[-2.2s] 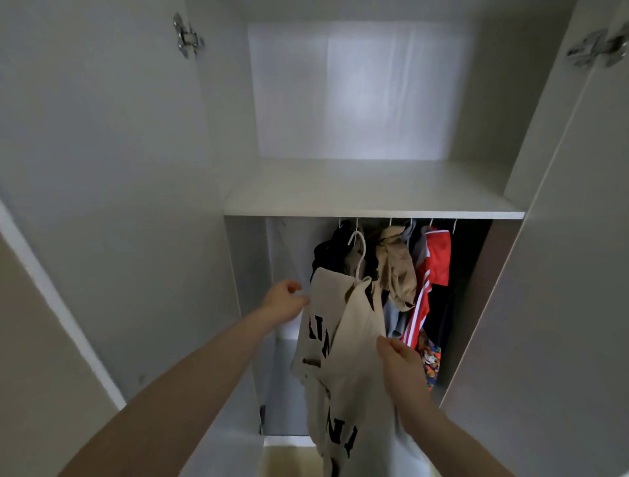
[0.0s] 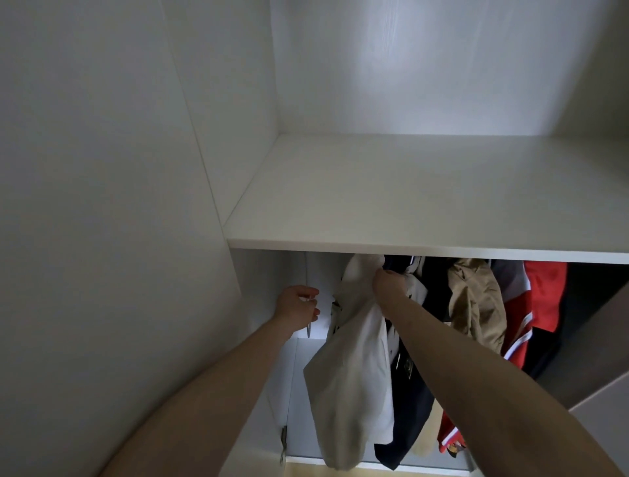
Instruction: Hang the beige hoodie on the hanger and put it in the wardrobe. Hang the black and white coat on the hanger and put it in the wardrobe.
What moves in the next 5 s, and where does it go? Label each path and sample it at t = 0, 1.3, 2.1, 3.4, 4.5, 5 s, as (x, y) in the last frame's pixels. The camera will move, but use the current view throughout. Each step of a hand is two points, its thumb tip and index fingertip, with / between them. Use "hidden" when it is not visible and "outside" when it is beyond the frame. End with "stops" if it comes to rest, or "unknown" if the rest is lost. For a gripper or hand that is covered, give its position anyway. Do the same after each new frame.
white wire hanger: (309, 295) (330, 313) outside hidden hidden hidden
left hand: (311, 304)/(319, 298) (333, 312)/(335, 304) outside unknown
right hand: (379, 276)/(381, 275) (399, 348)/(405, 337) outside unknown

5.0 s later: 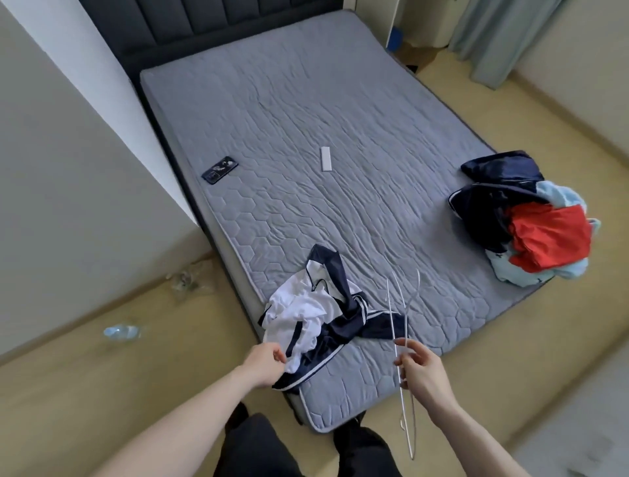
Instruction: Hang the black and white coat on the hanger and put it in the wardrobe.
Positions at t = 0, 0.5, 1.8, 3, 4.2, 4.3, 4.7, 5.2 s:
white wire hanger: (404, 354) (388, 302) (369, 280) (391, 221) (424, 341) (405, 385) (257, 458) outside
black and white coat: (316, 317) (323, 314) (329, 313) (349, 291) (177, 421) (148, 452) outside outside
left hand: (279, 363)/(285, 364) (316, 299)/(316, 293) (318, 292)/(317, 294) (330, 260)/(323, 265) (17, 301)/outside outside outside unknown
right hand: (406, 351)/(393, 346) (396, 313)/(387, 308) (365, 278)/(366, 291) (378, 227)/(382, 242) (463, 314)/(420, 322) (466, 364)/(411, 362) (298, 411)/(273, 440) outside

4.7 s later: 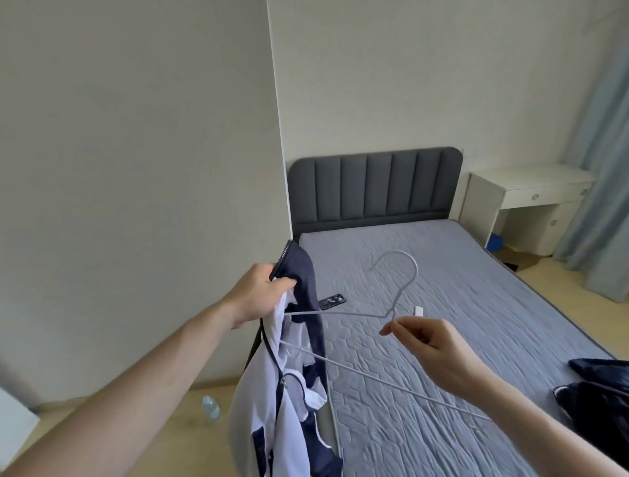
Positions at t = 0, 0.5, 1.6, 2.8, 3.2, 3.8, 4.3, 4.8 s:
white wire hanger: (378, 339) (347, 315) (344, 257) (293, 255) (292, 227) (281, 203) (277, 226) (293, 256)
black and white coat: (283, 379) (301, 364) (241, 341) (284, 342) (280, 336) (278, 344) (274, 340) (282, 364)
left hand: (291, 281)/(277, 291) (320, 271)/(309, 286) (268, 220)/(230, 227) (220, 240)/(214, 250) (205, 223)/(203, 235) (194, 217)/(183, 235) (191, 233)/(198, 239) (236, 275)/(237, 286)
right hand: (395, 323)/(385, 336) (358, 301)/(359, 328) (328, 342)/(336, 335) (395, 244)/(391, 249) (401, 251)/(398, 254) (395, 265)/(393, 269) (403, 245)/(392, 248) (314, 235)/(307, 242)

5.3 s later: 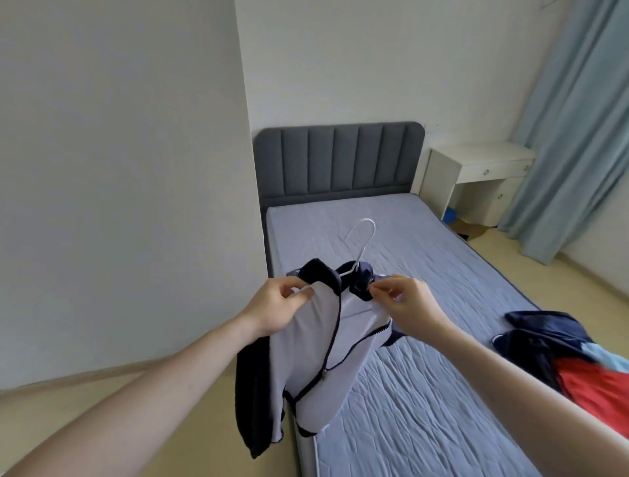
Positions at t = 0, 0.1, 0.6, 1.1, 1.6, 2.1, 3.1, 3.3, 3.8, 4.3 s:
white wire hanger: (354, 270) (377, 281) (415, 292) (364, 353) (305, 362) (304, 364) (304, 364) (304, 368) (326, 343) (326, 327)
black and white coat: (314, 349) (339, 352) (423, 354) (376, 396) (346, 415) (350, 418) (347, 415) (347, 419) (348, 382) (312, 358)
left hand: (311, 288)/(311, 300) (336, 295)/(335, 306) (396, 319)/(402, 325) (355, 374)/(355, 372) (292, 389)/(295, 387) (339, 422)/(339, 415) (299, 371)/(299, 371) (296, 387)/(286, 392) (314, 373)/(302, 385) (290, 379)/(273, 396)
right hand: (374, 292)/(367, 294) (396, 299)/(389, 300) (446, 299)/(441, 299) (387, 356)/(383, 359) (351, 418)/(350, 409) (358, 454)/(364, 449) (369, 459)/(371, 458) (365, 459)/(370, 458) (376, 394)/(377, 381) (353, 338)/(346, 325)

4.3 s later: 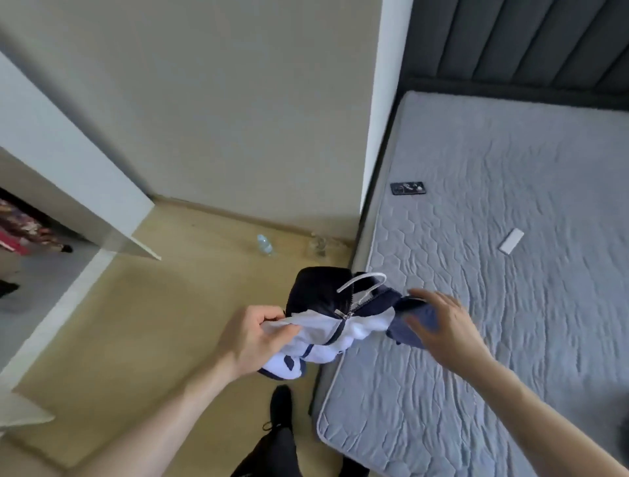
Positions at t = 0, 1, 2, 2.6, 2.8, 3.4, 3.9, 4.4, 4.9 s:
white wire hanger: (356, 300) outside outside outside outside outside outside hidden hidden
black and white coat: (329, 320) outside outside outside outside outside outside outside outside
left hand: (293, 328)/(263, 337) outside outside outside outside outside outside outside outside
right hand: (406, 317)/(407, 295) outside outside outside outside outside outside outside outside

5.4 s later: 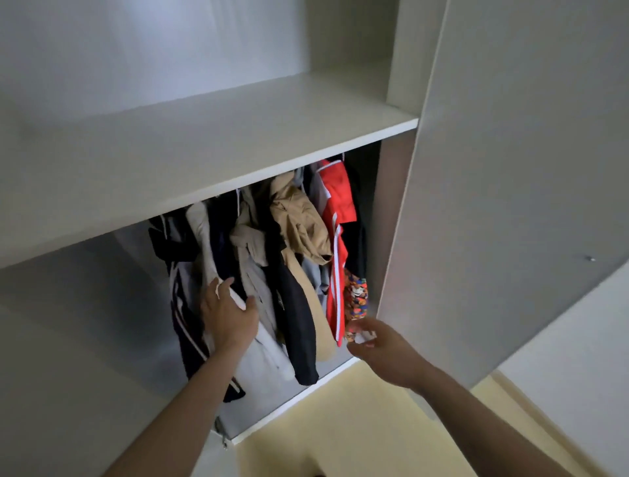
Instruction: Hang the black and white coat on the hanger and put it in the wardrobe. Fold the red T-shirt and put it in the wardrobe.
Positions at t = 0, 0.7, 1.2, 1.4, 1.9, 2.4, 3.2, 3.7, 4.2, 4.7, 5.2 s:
left hand: (252, 299)/(234, 283) outside unknown
right hand: (350, 344)/(349, 324) outside unknown

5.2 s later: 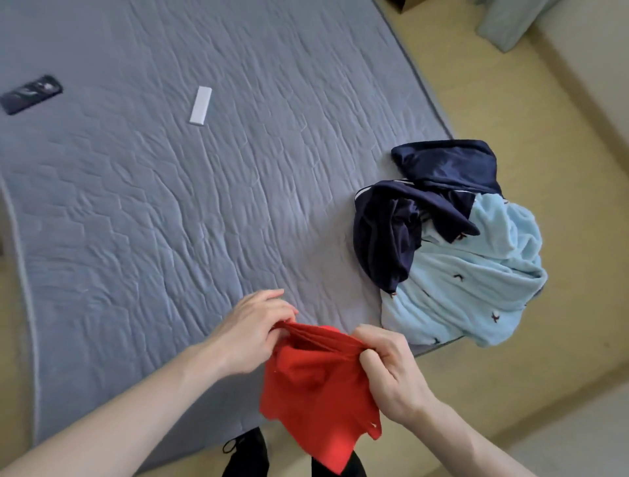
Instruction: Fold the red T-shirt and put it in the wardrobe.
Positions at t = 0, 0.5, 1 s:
red T-shirt: (320, 388) (209, 356) (192, 353)
left hand: (283, 329)/(295, 326) (161, 337)/(141, 314) (123, 322)/(128, 321)
right hand: (367, 350)/(375, 357) (278, 292)/(273, 306) (243, 278)/(257, 294)

